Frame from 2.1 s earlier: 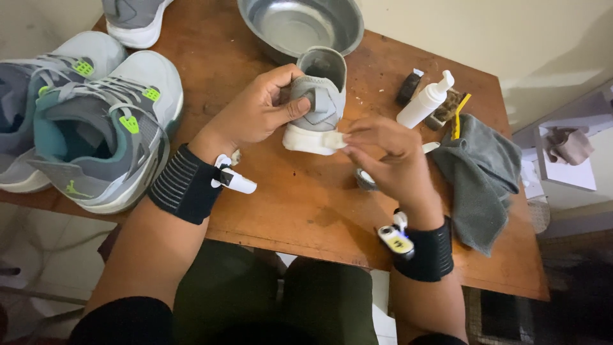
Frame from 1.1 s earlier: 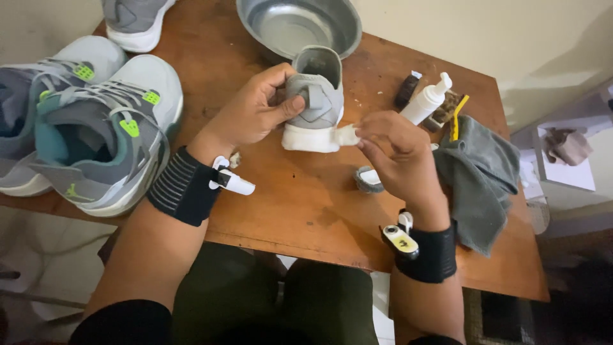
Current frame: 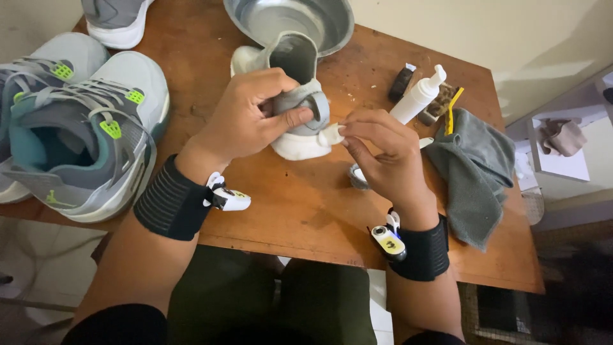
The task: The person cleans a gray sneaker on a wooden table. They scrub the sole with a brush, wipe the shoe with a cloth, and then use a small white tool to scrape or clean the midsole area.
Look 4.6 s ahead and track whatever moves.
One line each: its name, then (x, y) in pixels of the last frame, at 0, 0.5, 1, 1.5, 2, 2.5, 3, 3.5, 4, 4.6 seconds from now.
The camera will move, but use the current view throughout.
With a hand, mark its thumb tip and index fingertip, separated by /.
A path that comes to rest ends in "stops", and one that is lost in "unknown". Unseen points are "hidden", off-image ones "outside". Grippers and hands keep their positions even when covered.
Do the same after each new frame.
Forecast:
small white cleaning pad: (332, 135) (330, 124) (315, 135) (323, 134) (308, 139) (308, 141) (307, 140) (313, 136) (320, 135) (306, 142)
left hand: (312, 111)/(295, 108) (303, 96)/(297, 93) (313, 106)/(301, 101) (310, 99)/(300, 95) (312, 105)/(304, 102) (314, 104)/(306, 103) (313, 106)/(305, 102) (312, 102)/(302, 100) (312, 102)/(304, 98) (317, 107)/(308, 104)
right hand: (343, 134)/(342, 134) (338, 126)/(337, 124) (327, 134)/(323, 138) (331, 133)/(324, 142) (322, 135)/(312, 145) (322, 137)/(310, 150) (327, 136)/(312, 148) (325, 135)/(317, 142) (332, 130)/(326, 141) (323, 135)/(308, 150)

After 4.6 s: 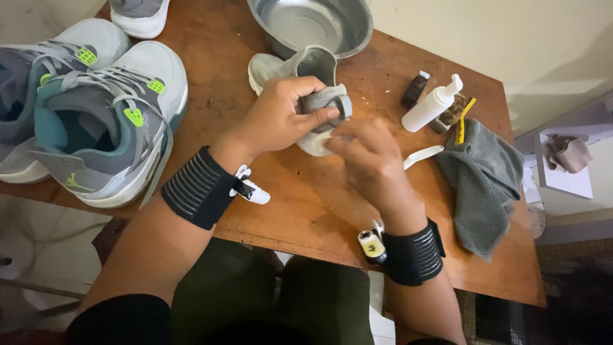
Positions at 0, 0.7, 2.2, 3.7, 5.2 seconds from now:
small gray sneaker with white sole: (309, 94) (307, 90) (306, 87) (303, 81) (301, 76)
small white cleaning pad: (325, 142) (337, 132) (346, 121) (360, 111) (330, 130)
left hand: (337, 108)/(328, 105) (333, 103)/(324, 99) (333, 94)/(322, 91) (331, 89)/(310, 97) (325, 83)/(303, 95)
right hand: (342, 136)/(327, 149) (354, 129)/(344, 139) (338, 133)/(350, 127) (357, 117)/(366, 117) (326, 146)/(331, 141)

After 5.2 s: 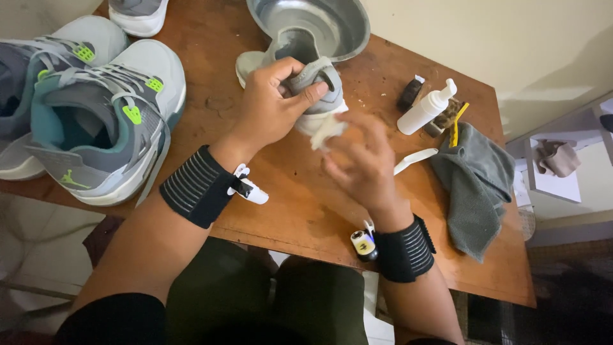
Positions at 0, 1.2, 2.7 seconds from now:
small white cleaning pad: (328, 131) (340, 123) (343, 118)
right hand: (324, 147)/(328, 142) (336, 135)/(346, 131) (335, 131)/(345, 128)

